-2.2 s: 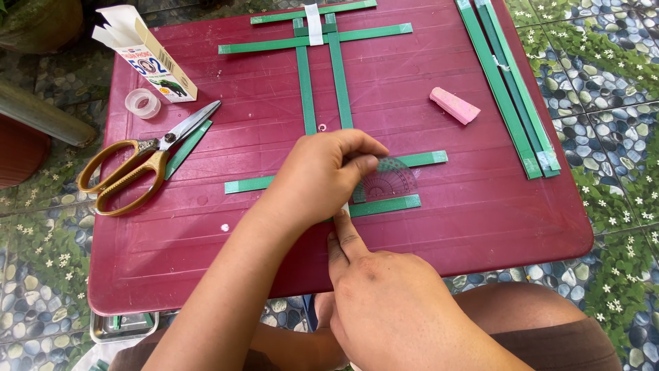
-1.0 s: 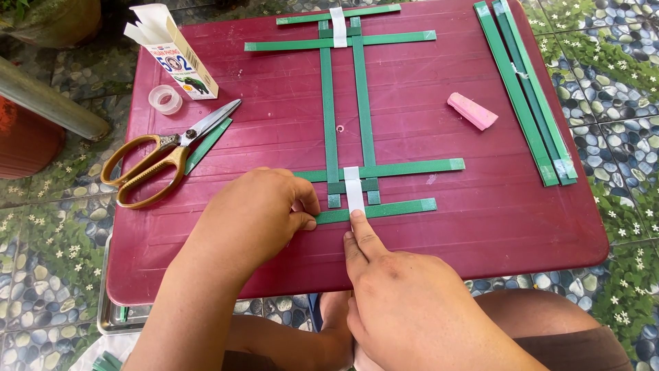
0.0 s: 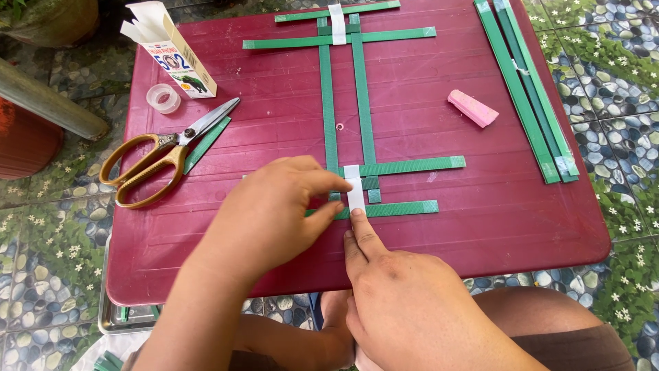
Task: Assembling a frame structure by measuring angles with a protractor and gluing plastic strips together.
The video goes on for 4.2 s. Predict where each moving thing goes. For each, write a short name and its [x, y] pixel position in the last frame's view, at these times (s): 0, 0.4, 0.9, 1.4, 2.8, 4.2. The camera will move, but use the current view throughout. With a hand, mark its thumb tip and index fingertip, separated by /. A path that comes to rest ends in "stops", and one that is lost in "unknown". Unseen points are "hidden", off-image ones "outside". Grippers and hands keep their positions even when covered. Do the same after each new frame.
left hand: [335, 205]/[348, 189] [360, 194]/[352, 190] [360, 194]/[352, 189] [360, 194]/[352, 187] [361, 194]/[353, 189] [346, 192]/[353, 187]
right hand: [354, 301]/[352, 235] [353, 299]/[351, 233] [347, 310]/[352, 247] [347, 309]/[353, 251] [353, 306]/[354, 248] [364, 230]/[356, 214]

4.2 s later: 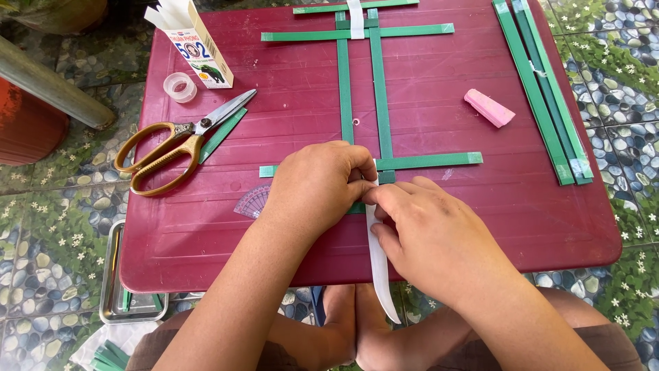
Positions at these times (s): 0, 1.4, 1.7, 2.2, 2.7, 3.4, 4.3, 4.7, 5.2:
clear plastic protractor: [256, 204] [273, 219] [308, 193] [335, 194] [336, 195] [336, 196] [327, 180] [347, 173] [360, 174]
left hand: [361, 186]/[368, 181] [265, 229]/[273, 202] [304, 181]/[317, 173] [339, 181]/[347, 174] [343, 185]/[353, 177] [343, 186]/[353, 177] [330, 169]/[339, 158] [344, 158]/[344, 152] [351, 162]/[355, 156]
right hand: [380, 223]/[372, 207] [377, 225]/[378, 203] [376, 224]/[377, 203] [376, 224]/[377, 203] [378, 223]/[378, 199] [377, 224]/[378, 201] [380, 223]/[380, 201] [384, 225]/[386, 204] [396, 236]/[391, 227]

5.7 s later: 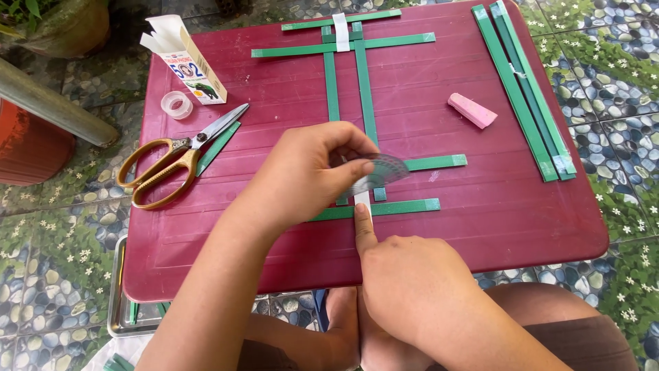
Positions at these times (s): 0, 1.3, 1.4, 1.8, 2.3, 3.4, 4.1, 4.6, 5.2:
clear plastic protractor: [373, 175] [409, 185] [409, 186] [411, 188] [390, 163] [269, 155] stops
left hand: [370, 167]/[374, 158] [407, 175]/[414, 167] [406, 175]/[414, 167] [407, 176]/[414, 166] [385, 157]/[390, 147] [342, 174]/[343, 160] [365, 191]/[358, 177] stops
right hand: [370, 274]/[363, 205] [382, 278]/[361, 215] [383, 279]/[362, 218] [381, 277]/[363, 216] [375, 276]/[361, 209] [377, 273]/[361, 208] stops

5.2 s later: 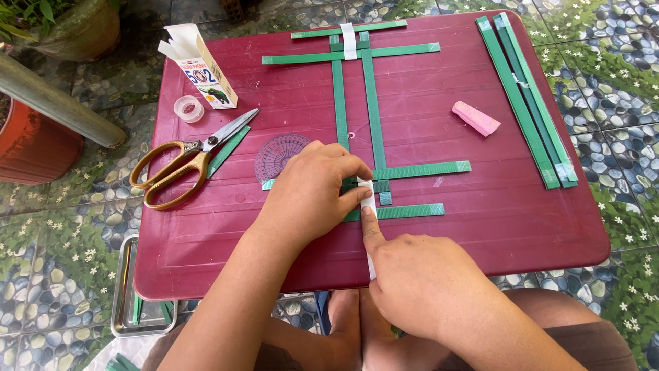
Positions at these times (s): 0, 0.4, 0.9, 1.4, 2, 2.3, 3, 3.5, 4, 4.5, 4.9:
left hand: [369, 191]/[366, 181] [370, 192]/[365, 176] [375, 194]/[366, 174] [374, 197]/[367, 172] [374, 197]/[367, 173] [371, 192]/[367, 170] [347, 195]/[358, 195] [345, 192]/[361, 184] [342, 160]/[369, 142] [367, 180]/[387, 165] [362, 175]/[383, 156]

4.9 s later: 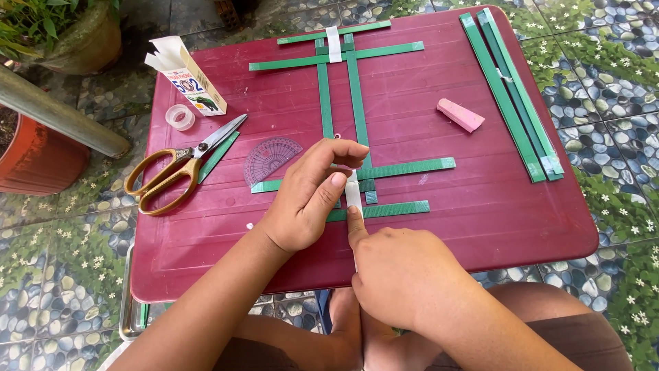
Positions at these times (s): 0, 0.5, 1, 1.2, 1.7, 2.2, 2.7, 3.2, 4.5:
left hand: [340, 173]/[364, 154] [343, 181]/[367, 155] [349, 185]/[371, 156] [348, 185]/[370, 155] [349, 183]/[371, 152] [353, 185]/[374, 151] [347, 183]/[370, 143] [344, 171]/[357, 143] [350, 185]/[351, 170]

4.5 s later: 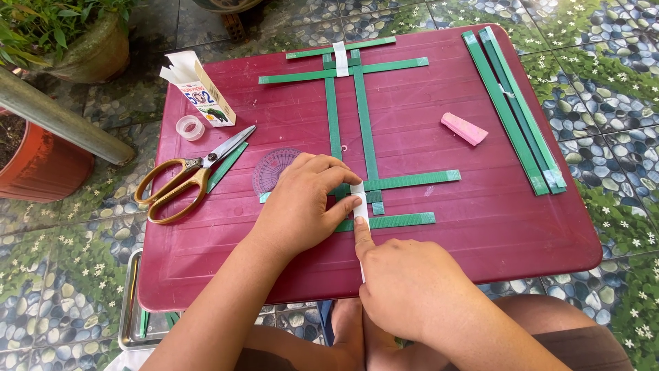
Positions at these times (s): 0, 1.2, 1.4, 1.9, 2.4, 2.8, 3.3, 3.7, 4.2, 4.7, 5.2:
left hand: [358, 199]/[358, 185] [363, 189]/[365, 170] [365, 189]/[365, 169] [368, 197]/[366, 171] [372, 195]/[369, 157] [370, 204]/[366, 161] [373, 204]/[361, 157] [370, 204]/[361, 158] [371, 206]/[358, 151] [372, 204]/[359, 145] [372, 205]/[360, 146]
right hand: [367, 279]/[359, 219] [369, 280]/[361, 221] [371, 278]/[361, 220] [373, 277]/[362, 218] [374, 278]/[362, 218] [372, 278]/[362, 219] [372, 279]/[362, 217] [374, 278]/[362, 218] [372, 278]/[362, 218] [372, 271]/[362, 218] [391, 276]/[401, 257]

